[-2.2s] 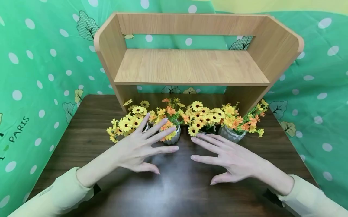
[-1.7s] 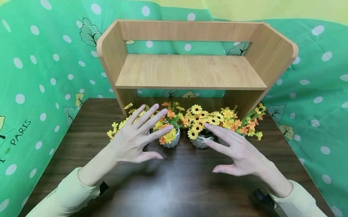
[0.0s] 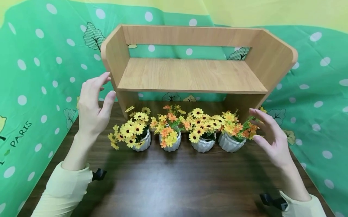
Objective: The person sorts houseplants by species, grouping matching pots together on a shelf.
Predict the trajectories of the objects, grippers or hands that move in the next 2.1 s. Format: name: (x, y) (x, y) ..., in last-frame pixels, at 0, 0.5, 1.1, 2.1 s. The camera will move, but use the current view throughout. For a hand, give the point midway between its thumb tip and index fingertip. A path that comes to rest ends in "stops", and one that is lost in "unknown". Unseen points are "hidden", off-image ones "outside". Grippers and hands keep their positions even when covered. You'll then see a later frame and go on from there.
left hand: (115, 82) (107, 66) (105, 46) (114, 42)
right hand: (260, 122) (273, 123) (284, 123) (266, 139)

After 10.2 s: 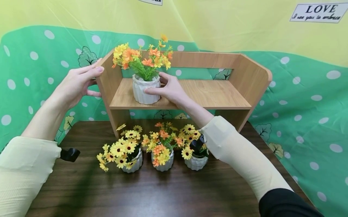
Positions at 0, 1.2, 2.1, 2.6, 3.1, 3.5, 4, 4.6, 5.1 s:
right hand: (154, 80) (170, 86) (177, 90) (182, 97) (185, 113) (184, 129) (182, 146) (177, 165) (177, 166)

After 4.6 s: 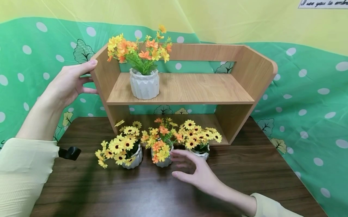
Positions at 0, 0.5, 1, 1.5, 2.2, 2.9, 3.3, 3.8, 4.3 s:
white pot of orange and yellow flowers: (162, 146) (162, 146) (162, 146) (162, 146) (162, 145) (162, 145) (161, 146) (157, 148) (153, 150)
right hand: (177, 163) (178, 164) (176, 159) (174, 155) (173, 150) (172, 152) (172, 152) (166, 153) (165, 151)

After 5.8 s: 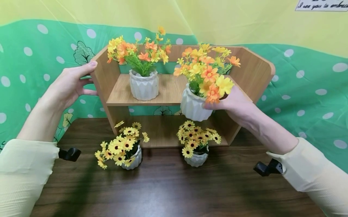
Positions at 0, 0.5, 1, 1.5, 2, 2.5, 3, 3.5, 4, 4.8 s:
white pot of orange and yellow flowers: (202, 87) (209, 75) (210, 71) stops
right hand: (208, 90) (215, 82) (217, 75) (221, 73) (222, 73) (221, 73) (219, 75) (231, 83) (239, 101) (230, 127)

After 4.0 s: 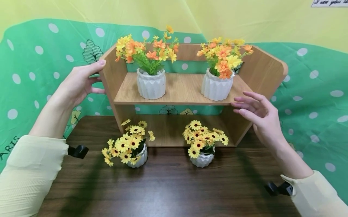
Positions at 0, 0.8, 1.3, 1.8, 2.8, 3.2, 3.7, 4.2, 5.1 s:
white pot of yellow dark-centered daisies: (203, 145) (203, 145) (203, 145) (203, 145) (203, 145) (202, 145) (202, 144) (202, 145) (192, 133)
right hand: (248, 101) (238, 129) (235, 140) (228, 150) (215, 152) (213, 153) (213, 153) (214, 153) (203, 142)

